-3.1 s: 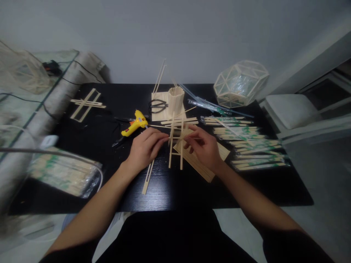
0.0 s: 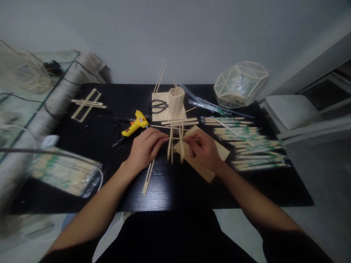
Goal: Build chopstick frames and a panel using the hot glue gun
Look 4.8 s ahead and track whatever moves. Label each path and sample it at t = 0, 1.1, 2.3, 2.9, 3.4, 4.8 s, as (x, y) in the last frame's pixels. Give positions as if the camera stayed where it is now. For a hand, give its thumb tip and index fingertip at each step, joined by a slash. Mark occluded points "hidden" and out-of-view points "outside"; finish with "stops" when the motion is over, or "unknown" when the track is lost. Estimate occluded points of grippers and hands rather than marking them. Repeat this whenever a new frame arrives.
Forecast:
right hand: (184, 138)/(189, 143) (183, 138)/(189, 144) (184, 137)/(187, 140) (184, 138)/(183, 135) (184, 137)/(188, 142) (189, 131)/(188, 134)

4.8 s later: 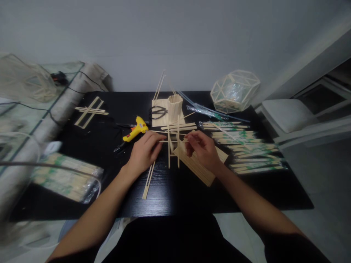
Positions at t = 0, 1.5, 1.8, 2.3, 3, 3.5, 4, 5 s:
left hand: (161, 142)/(166, 139) (165, 144)/(167, 141) (166, 144)/(167, 142) (165, 144)/(167, 142) (164, 144)/(168, 141) (164, 144)/(167, 143) (160, 141)/(163, 136) (157, 143)/(154, 138)
right hand: (187, 136)/(187, 139) (181, 143)/(184, 139) (181, 143)/(184, 139) (181, 143)/(185, 138) (184, 141)/(186, 143) (185, 139)/(189, 145) (188, 136)/(188, 139) (193, 132)/(188, 138)

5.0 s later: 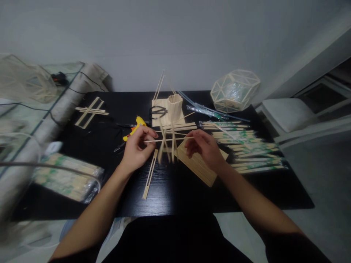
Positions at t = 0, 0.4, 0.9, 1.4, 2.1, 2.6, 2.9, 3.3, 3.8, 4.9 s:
left hand: (157, 143)/(154, 138) (158, 142)/(155, 139) (158, 143)/(154, 139) (163, 143)/(158, 141) (167, 145)/(168, 144) stops
right hand: (193, 132)/(188, 138) (197, 129)/(188, 137) (199, 128)/(188, 137) (189, 135)/(188, 139) (183, 139)/(187, 141) (183, 139)/(186, 140) (183, 141)/(185, 142) (182, 142)/(185, 144) (183, 141)/(185, 145) (185, 140)/(186, 148)

